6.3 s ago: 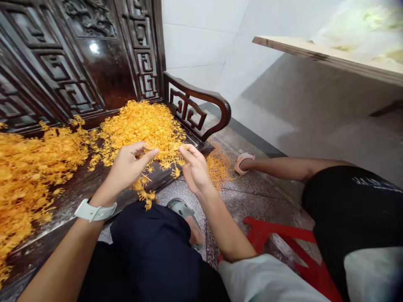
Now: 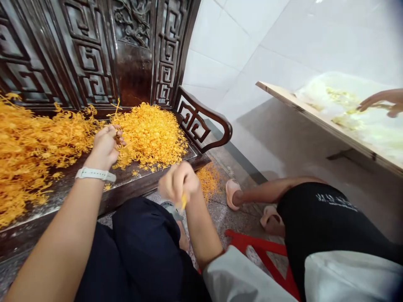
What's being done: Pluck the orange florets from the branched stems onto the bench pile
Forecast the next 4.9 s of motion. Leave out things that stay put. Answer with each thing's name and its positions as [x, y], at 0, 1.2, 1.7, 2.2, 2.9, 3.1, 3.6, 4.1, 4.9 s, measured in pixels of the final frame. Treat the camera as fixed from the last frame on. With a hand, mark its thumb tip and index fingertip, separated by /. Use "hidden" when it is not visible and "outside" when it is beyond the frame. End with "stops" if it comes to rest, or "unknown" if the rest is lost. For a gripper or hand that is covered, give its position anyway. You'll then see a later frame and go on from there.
orange branched flower stem: [117, 133] [140, 141] [135, 136] [96, 126] [134, 138] [139, 141] [148, 142] [110, 126] [116, 123]
left hand: [116, 128]/[117, 129] [143, 124]/[144, 131] [138, 121]/[141, 131] [96, 111]/[102, 123] [141, 126]/[141, 136] [145, 130]/[144, 139] [152, 138]/[152, 144] [110, 116]/[114, 127] [118, 114]/[124, 126]
right hand: [176, 205]/[170, 197] [155, 145]/[158, 146] [152, 171]/[153, 179] [157, 288]/[173, 282] [137, 145]/[141, 152] [145, 142]/[151, 152] [149, 173]/[149, 182] [172, 249]/[175, 236] [146, 137]/[144, 141]

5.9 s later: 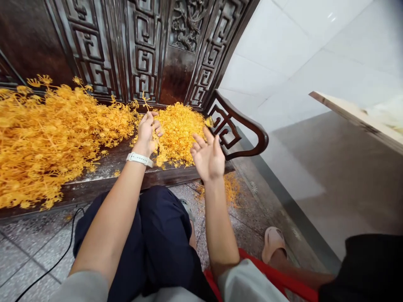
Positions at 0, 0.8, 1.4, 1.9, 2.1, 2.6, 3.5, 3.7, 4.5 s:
orange branched flower stem: [153, 124] [160, 125] [173, 129] [171, 147] [175, 148] [151, 126] [176, 128] [162, 121] [143, 122]
left hand: [152, 106]/[155, 116] [161, 114]/[159, 115] [191, 131]/[184, 132] [176, 138]/[173, 135] [175, 139]/[172, 136] [146, 113]/[148, 110] [170, 112]/[175, 118] [166, 113]/[165, 120] [137, 112]/[144, 114]
right hand: [212, 140]/[200, 139] [175, 141]/[177, 133] [191, 134]/[187, 143] [181, 145]/[179, 153] [180, 147]/[177, 156] [184, 151]/[188, 163] [186, 127]/[188, 135] [188, 133]/[194, 145] [200, 134]/[195, 137]

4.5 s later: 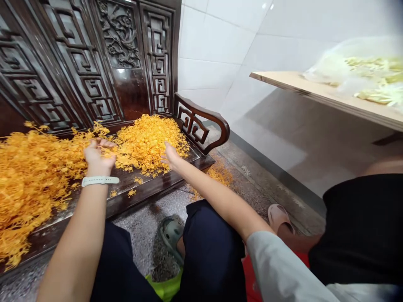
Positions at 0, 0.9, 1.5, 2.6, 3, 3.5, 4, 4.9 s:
orange branched flower stem: [101, 148] [117, 133] [104, 139] [106, 143] [103, 142] [93, 148] [113, 137] [120, 143]
left hand: [92, 140]/[97, 141] [124, 134]/[130, 140] [113, 134]/[119, 139] [102, 140]/[108, 144] [103, 142]/[102, 144] [88, 146]/[90, 147] [112, 137]/[113, 137] [123, 136]/[124, 140]
right hand: [163, 142]/[162, 145] [156, 146]/[158, 153] [146, 147]/[149, 145] [137, 157]/[141, 160] [134, 158]/[142, 161] [123, 171]/[116, 181] [150, 139]/[157, 134] [141, 154]/[146, 158]

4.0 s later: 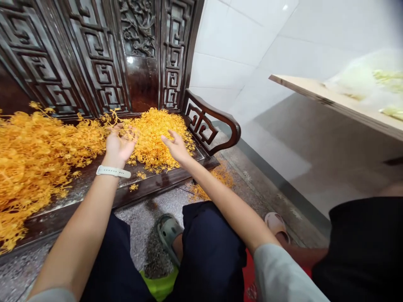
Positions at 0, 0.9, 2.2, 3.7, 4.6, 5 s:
orange branched flower stem: [120, 127] [127, 134] [107, 130] hidden [137, 126] [135, 146]
left hand: [119, 127]/[120, 127] [130, 127]/[131, 131] [106, 128]/[114, 130] unknown
right hand: [159, 133]/[166, 128] [149, 148]/[154, 152] [145, 143]/[136, 135] [153, 145]/[148, 134] [164, 133]/[165, 135] [199, 124]/[195, 125]

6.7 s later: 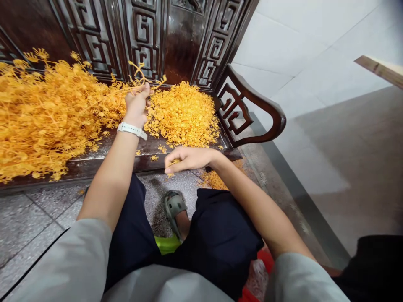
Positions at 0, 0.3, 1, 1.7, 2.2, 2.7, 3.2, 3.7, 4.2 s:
orange branched flower stem: [140, 86] [152, 94] [150, 90] [114, 84] [149, 106] [150, 109] [145, 107] [146, 110] [135, 104]
left hand: [148, 78]/[145, 87] [165, 90]/[158, 95] [158, 80]/[164, 91] [107, 81]/[118, 79] [160, 86]/[166, 101] [162, 96]/[165, 106] [150, 95]/[158, 104] [151, 95]/[159, 105] [139, 93]/[146, 100]
right hand: [165, 177]/[171, 177] [202, 115]/[198, 123] [155, 136]/[164, 142] [145, 171]/[151, 173] [203, 134]/[212, 130] [166, 121]/[186, 112] [209, 129]/[215, 127] [189, 141]/[199, 135] [148, 150]/[148, 137]

